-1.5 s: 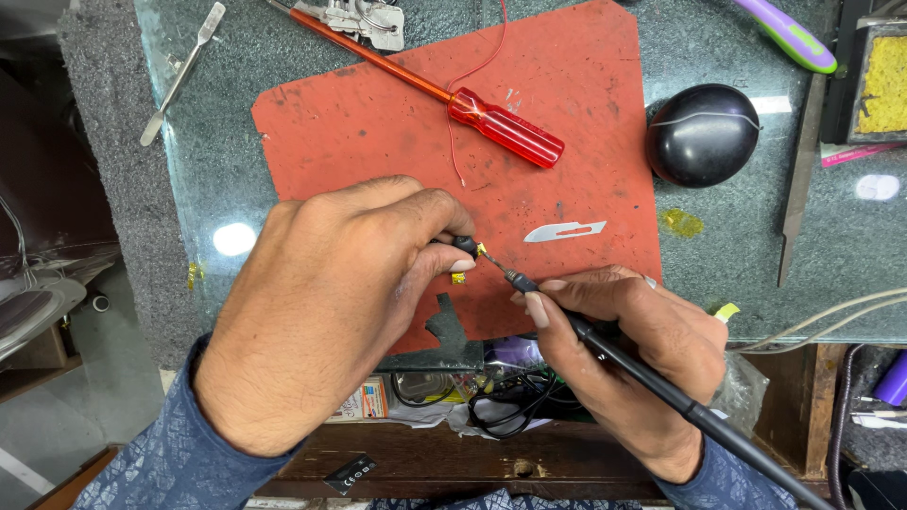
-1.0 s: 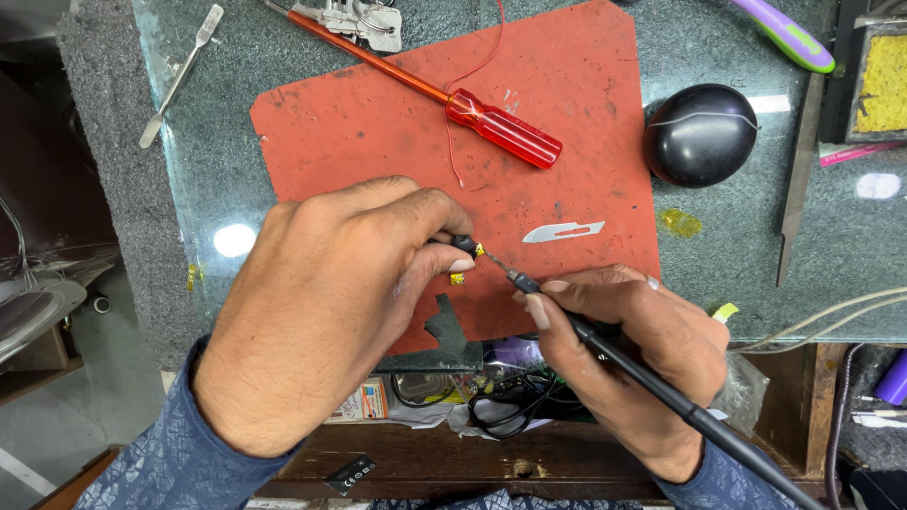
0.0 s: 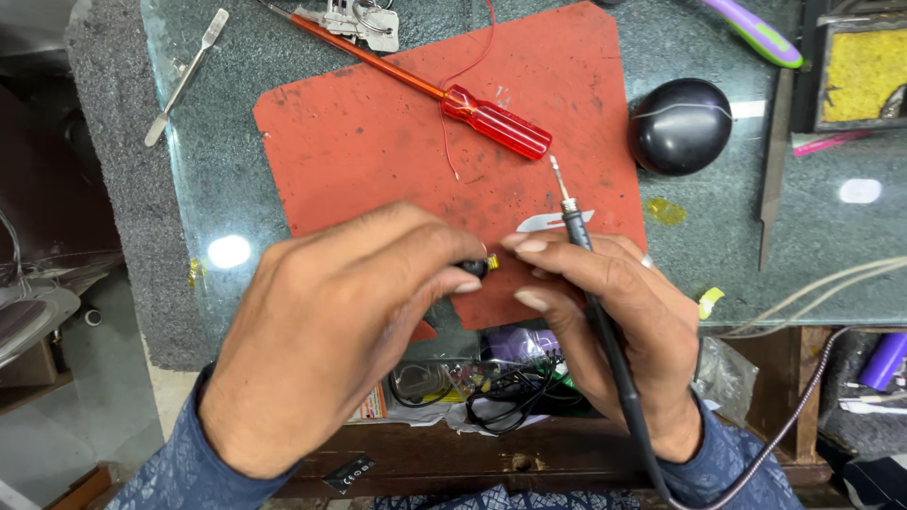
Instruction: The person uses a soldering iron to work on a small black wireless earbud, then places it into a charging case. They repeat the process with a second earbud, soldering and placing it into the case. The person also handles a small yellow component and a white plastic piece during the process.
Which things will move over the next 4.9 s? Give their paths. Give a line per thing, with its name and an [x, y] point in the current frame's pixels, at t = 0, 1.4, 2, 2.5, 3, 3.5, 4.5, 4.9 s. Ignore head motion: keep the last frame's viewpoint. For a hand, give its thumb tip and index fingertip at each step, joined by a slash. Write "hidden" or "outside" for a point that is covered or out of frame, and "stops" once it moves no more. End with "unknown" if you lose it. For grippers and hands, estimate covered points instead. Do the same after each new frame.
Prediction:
black soldering iron: [604, 326] outside outside [851, 328] [851, 328] hidden hidden hidden
black wireless earbud: [475, 266] outside outside outside outside outside outside outside
left hand: [452, 290]/[462, 254] outside outside outside outside outside outside outside
right hand: [530, 286]/[540, 251] [552, 505]/[579, 439] outside [805, 416]/[835, 390] outside outside outside outside

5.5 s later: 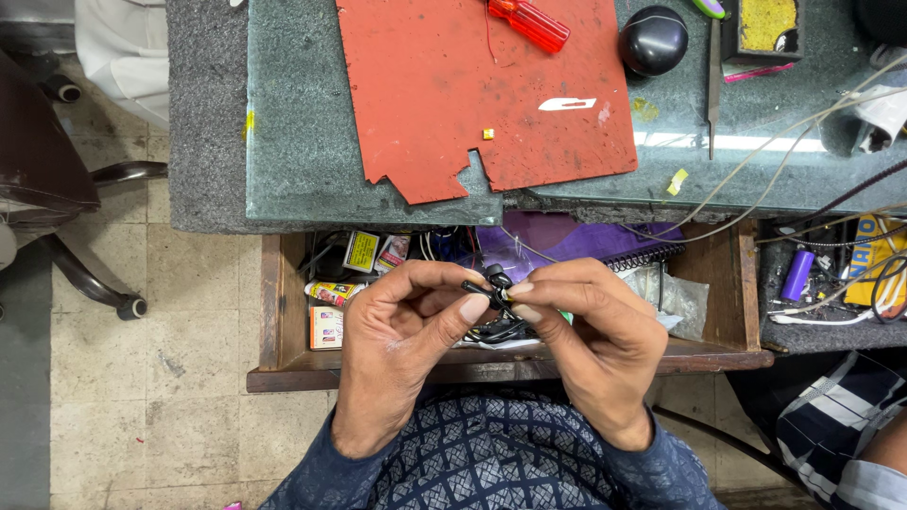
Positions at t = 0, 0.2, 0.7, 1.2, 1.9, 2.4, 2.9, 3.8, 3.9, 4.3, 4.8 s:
black wireless earbud: [495, 289] [493, 290] [487, 287] [476, 276] [491, 266] [507, 273] [517, 270] [521, 270] [519, 271] [528, 276] [534, 289]
left hand: [474, 307]/[472, 281] [472, 309]/[470, 281] [466, 308]/[464, 282] [462, 298]/[459, 252] [477, 292]/[467, 249] [489, 276]/[503, 243] [498, 276]/[501, 251] [505, 283]/[503, 261] [507, 284]/[503, 262] [510, 291]/[510, 264] [512, 289]/[523, 280]
right hand: [523, 306]/[524, 289] [515, 313]/[518, 295] [499, 312]/[510, 297] [489, 300]/[498, 284] [513, 292]/[520, 263] [522, 293]/[522, 266] [526, 290]/[535, 256] [530, 289]/[541, 260] [530, 289]/[541, 264] [546, 284]/[554, 273] [549, 293]/[553, 290]

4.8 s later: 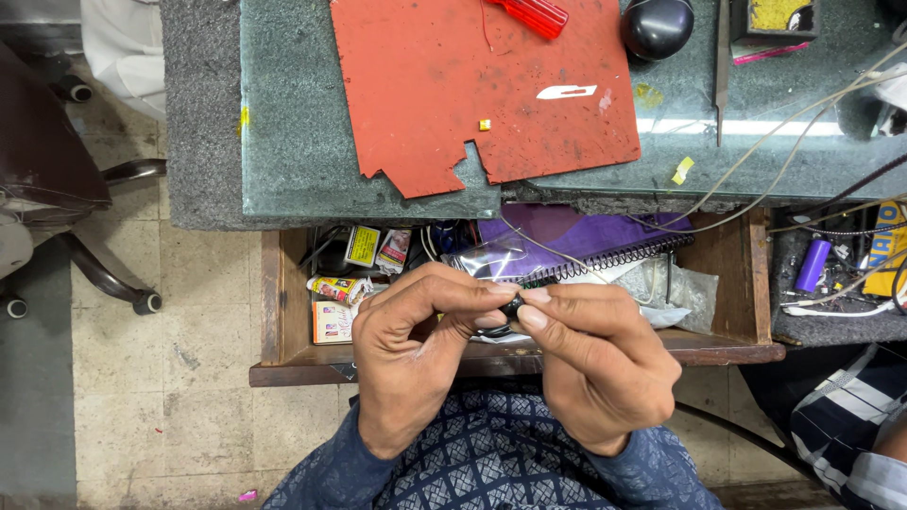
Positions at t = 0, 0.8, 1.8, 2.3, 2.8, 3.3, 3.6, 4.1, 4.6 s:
black wireless earbud: [512, 306] [500, 327] [519, 354] [522, 340] [529, 346] [531, 351] [525, 302] [502, 315] [502, 329]
left hand: [491, 305]/[501, 297] [479, 326]/[483, 310] [507, 346]/[504, 341] [507, 336]/[507, 332] [510, 340]/[511, 341] [508, 341]/[516, 350] [511, 324]/[516, 287] [494, 326]/[492, 293] [499, 349]/[492, 309]
right hand: [529, 309]/[529, 309] [502, 331]/[528, 322] [528, 364]/[539, 361] [544, 358]/[547, 351] [557, 351]/[557, 348] [546, 339]/[554, 347] [548, 302]/[554, 288] [515, 307]/[540, 284] [526, 323]/[529, 317]

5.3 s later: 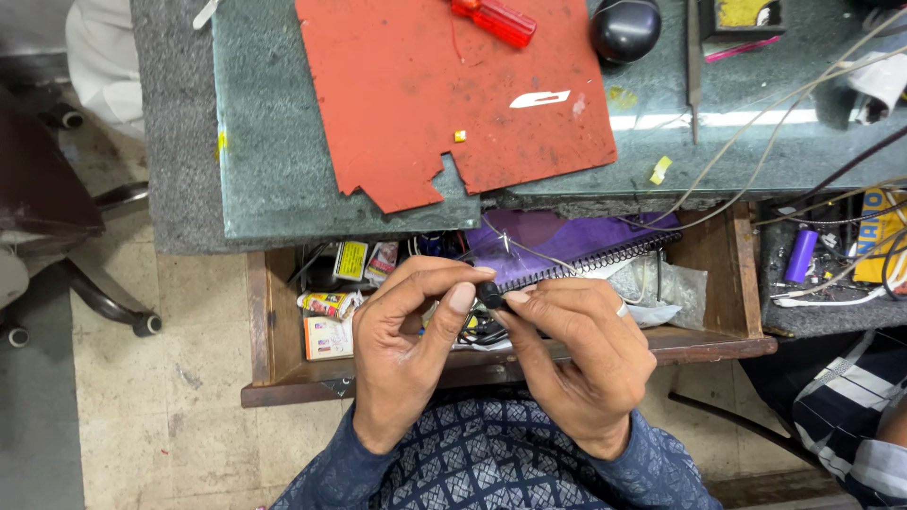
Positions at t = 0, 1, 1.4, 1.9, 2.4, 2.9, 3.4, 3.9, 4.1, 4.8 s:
black wireless earbud: [490, 296] [691, 251] [614, 302] [623, 351] [567, 332] [550, 292] [503, 317] [418, 317] [392, 308] [392, 298]
black oval charging case: [626, 28] [640, 181] [541, 369] [477, 400] [440, 348] [406, 299] [407, 296] [416, 297] [410, 289] [405, 297]
left hand: [471, 286]/[485, 268] [626, 206]/[634, 140] [510, 387]/[496, 306] [448, 404]/[429, 392] [421, 370]/[393, 349] [398, 331]/[361, 298] [397, 326]/[364, 298] [404, 324]/[373, 299] [401, 326]/[364, 292] [395, 337]/[397, 279]
right hand: [503, 306]/[523, 295] [670, 268]/[699, 232] [580, 329]/[599, 262] [617, 360]/[648, 313] [567, 349]/[584, 317] [558, 298]/[556, 271] [513, 321]/[517, 295] [433, 321]/[442, 303] [409, 326]/[419, 295] [417, 358]/[449, 269]

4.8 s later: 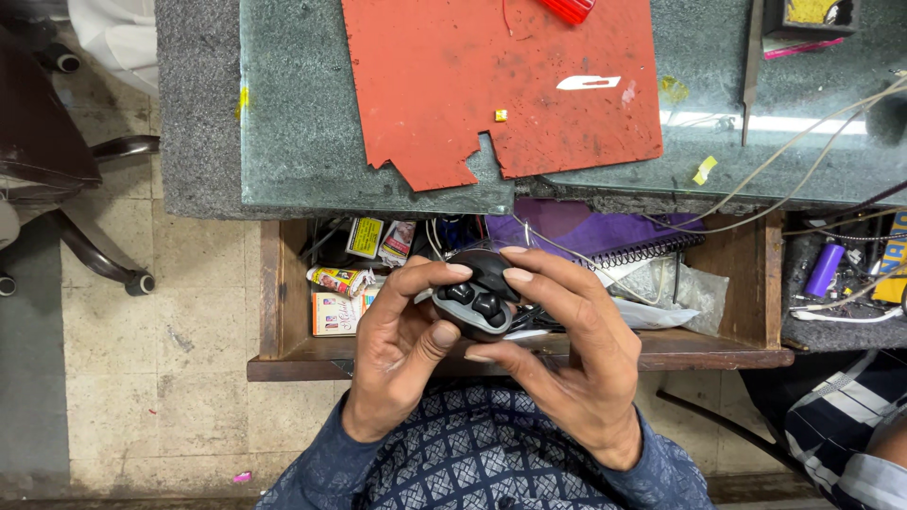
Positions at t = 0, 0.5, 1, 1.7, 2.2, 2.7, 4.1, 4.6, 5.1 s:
black oval charging case: [475, 295] [479, 309] [484, 302] [476, 311] [464, 295] [464, 313] [394, 456] [398, 388] [426, 366]
left hand: [459, 330]/[461, 275] [457, 337]/[452, 282] [451, 310]/[468, 256] [458, 332]/[459, 266] [455, 307]/[455, 253] [463, 347]/[452, 270] outside/[397, 376] [387, 428]/[381, 313] [384, 405]/[406, 291]
right hand: [476, 350]/[521, 272] [474, 370]/[526, 283] [489, 349]/[516, 267] [490, 352]/[505, 285] [758, 321]/[749, 300] [898, 336]/[902, 301] outside/[674, 506] [565, 460]/[547, 401] [567, 491]/[574, 478]

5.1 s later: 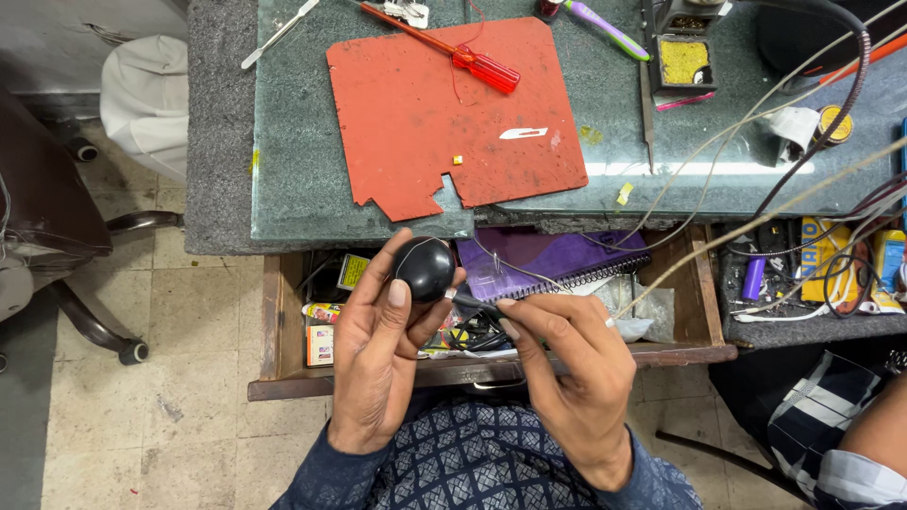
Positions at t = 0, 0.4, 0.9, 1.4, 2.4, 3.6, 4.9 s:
black wireless earbud: hidden hidden hidden hidden [515, 271] [555, 288] [545, 284]
black oval charging case: [424, 269] [429, 271] [449, 279] [484, 272] [534, 267] [570, 273] [562, 270]
beige charging cable: [694, 255] [699, 260] [686, 239] [703, 251] [708, 220] [726, 222] [709, 219]
left hand: [401, 281]/[409, 232] [413, 287]/[412, 235] [442, 300]/[436, 242] [464, 272]/[475, 239] [487, 250]/[486, 241] [579, 328]/[544, 256] [566, 323]/[496, 242]
right hand: [510, 323]/[509, 302] [513, 325]/[515, 309] [504, 327]/[509, 314] [497, 307]/[522, 250] [546, 300]/[571, 267] [571, 316]/[592, 268] [567, 316]/[595, 262]

